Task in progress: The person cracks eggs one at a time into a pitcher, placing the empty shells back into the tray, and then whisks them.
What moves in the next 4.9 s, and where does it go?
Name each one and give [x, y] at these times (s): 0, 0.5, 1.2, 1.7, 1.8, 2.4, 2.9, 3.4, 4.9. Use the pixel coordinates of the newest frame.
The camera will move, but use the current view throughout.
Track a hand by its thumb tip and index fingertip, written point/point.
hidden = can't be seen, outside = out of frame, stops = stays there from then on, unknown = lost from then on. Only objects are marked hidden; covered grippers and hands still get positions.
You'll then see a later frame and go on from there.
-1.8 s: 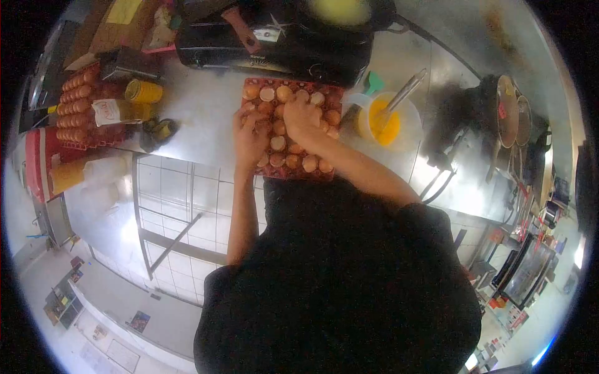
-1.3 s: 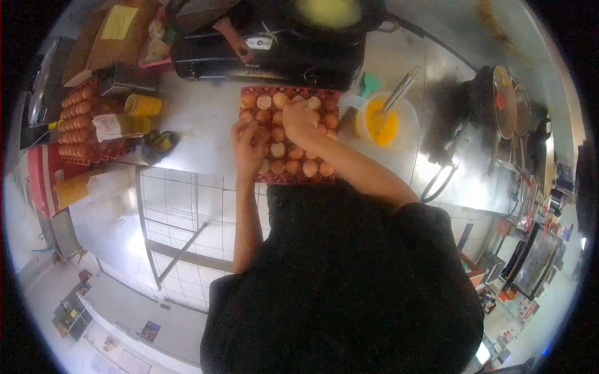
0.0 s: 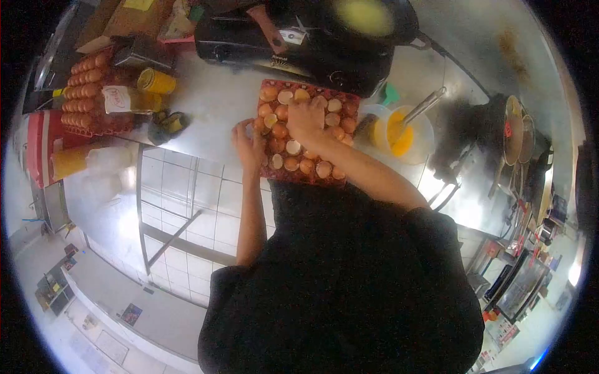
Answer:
brown egg: hidden hidden hidden hidden hidden [309, 113] [322, 122] [369, 146] [417, 164]
left hand: [256, 127]/[250, 119] [259, 126]/[251, 121] [261, 127]/[253, 122] [263, 130]/[254, 123] [261, 134]/[251, 122] [293, 130]/[289, 113] [300, 134]/[301, 123] [303, 121]/[305, 115] [396, 150]/[402, 141]
right hand: [295, 120]/[298, 104] [294, 117]/[297, 104] [284, 121]/[299, 110] [283, 111]/[295, 103] [279, 126]/[297, 105] [292, 109]/[304, 105] [304, 126]/[322, 111] [352, 147]/[374, 130] [411, 160]/[419, 162]

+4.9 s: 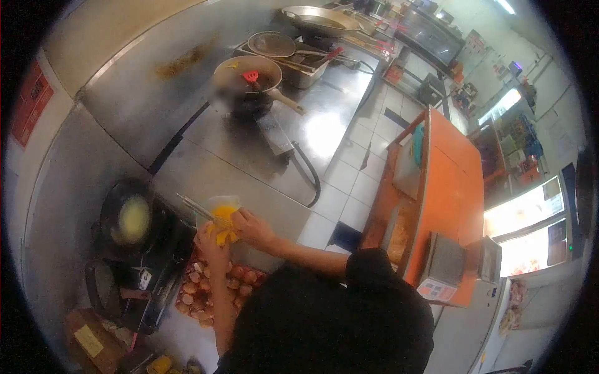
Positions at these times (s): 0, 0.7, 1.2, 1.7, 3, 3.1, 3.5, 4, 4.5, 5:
brown egg: [238, 223] [225, 223] [224, 225] [222, 224] [223, 221] [225, 222] [222, 218] [220, 218] [217, 219] [194, 289]
left hand: [229, 236]/[222, 229] [229, 233]/[221, 220] [225, 230]/[219, 218] [228, 230]/[223, 218] [227, 230]/[219, 212] [229, 229]/[220, 212] [223, 226]/[215, 211] [218, 226]/[212, 212] [217, 228]/[211, 215] [199, 297]/[185, 289]
right hand: [232, 229]/[237, 220] [224, 233]/[226, 222] [225, 232]/[226, 229] [226, 231]/[226, 233] [222, 226]/[223, 229] [222, 227]/[222, 229] [219, 223]/[217, 225] [222, 222]/[215, 218] [224, 216]/[207, 205] [196, 292]/[191, 284]

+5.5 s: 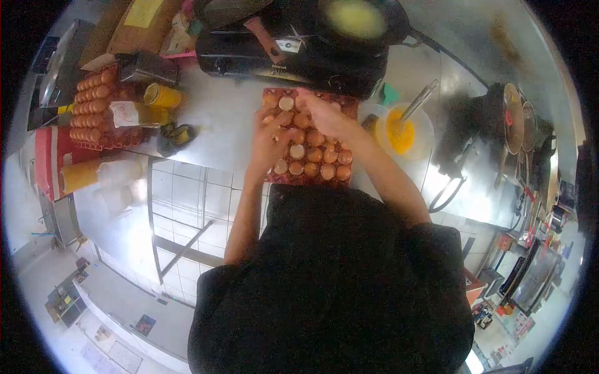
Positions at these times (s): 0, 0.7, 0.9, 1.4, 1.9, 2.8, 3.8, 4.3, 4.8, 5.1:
left hand: [291, 131]/[290, 115] [282, 127]/[279, 118] [274, 127]/[270, 121] [270, 136]/[265, 129] [268, 143]/[260, 136] unknown
right hand: [297, 94]/[289, 93] [307, 116]/[312, 105] [316, 123]/[318, 111] [315, 121]/[319, 113] [314, 128]/[319, 115] [313, 144]/[314, 129] [295, 142]/[294, 127] [315, 124]/[320, 112] [313, 129]/[321, 117] [309, 128]/[319, 113]

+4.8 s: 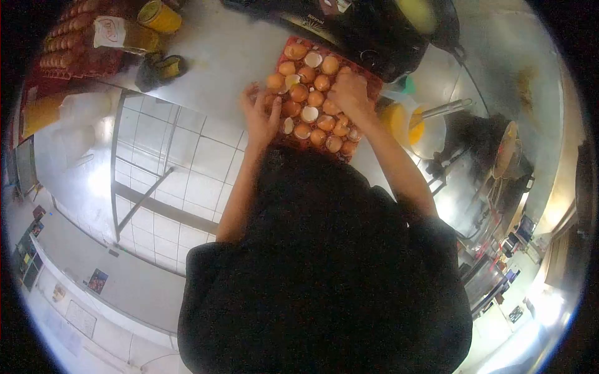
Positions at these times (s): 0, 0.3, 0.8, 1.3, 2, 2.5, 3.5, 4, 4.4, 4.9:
brown egg: hidden hidden [344, 83] [415, 124] [435, 166] [428, 157] [432, 138] [424, 118] [348, 87] hidden
left hand: [279, 99]/[274, 92] [280, 99]/[273, 91] [279, 98]/[272, 91] [299, 90]/[296, 82] [398, 131]/[404, 126] [412, 140]/[421, 134] [433, 143]/[448, 137] [418, 123]/[438, 109] [278, 73]/[278, 55] [270, 94]/[265, 84]
right hand: [328, 95]/[340, 86] [326, 93]/[340, 81] [334, 89]/[346, 71] [413, 126]/[411, 113] [431, 157]/[441, 157] [424, 151]/[434, 150] [431, 148]/[434, 134] [419, 124]/[433, 109] [337, 96]/[342, 83] [315, 98]/[316, 87]

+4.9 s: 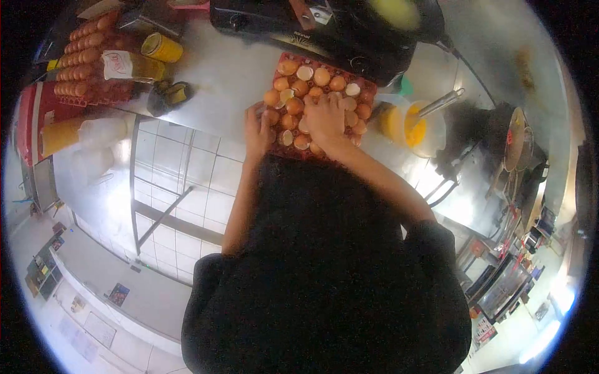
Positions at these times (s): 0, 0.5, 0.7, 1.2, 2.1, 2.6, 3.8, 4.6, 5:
brown egg: [311, 110] [311, 110] [311, 110] [311, 110] [355, 113] [424, 158] [423, 140] [421, 128] [413, 119]
left hand: [267, 111]/[262, 102] [267, 112]/[263, 104] [266, 113]/[264, 105] [270, 114]/[267, 105] [270, 97]/[265, 87] [406, 134]/[415, 127] [426, 148]/[440, 142] [428, 141]/[441, 132] [412, 128]/[432, 118]
right hand: [310, 111]/[310, 99] [310, 115]/[315, 105] [311, 113]/[317, 102] [313, 112]/[319, 109] [350, 121]/[352, 100] [421, 152]/[433, 149] [432, 149]/[432, 141] [436, 149]/[440, 129] [416, 128]/[428, 114]

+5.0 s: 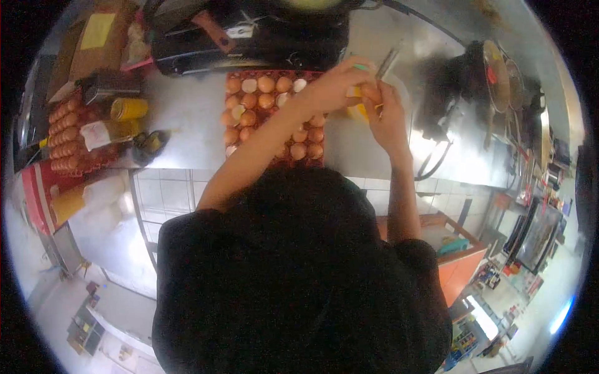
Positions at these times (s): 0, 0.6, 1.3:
brown egg: [371, 92] [268, 114] [268, 114]
left hand: [359, 101]/[375, 83] [215, 133]/[211, 128] [215, 133]/[218, 134]
right hand: [361, 101]/[371, 81] [299, 114]/[302, 108] [310, 118]/[316, 115]

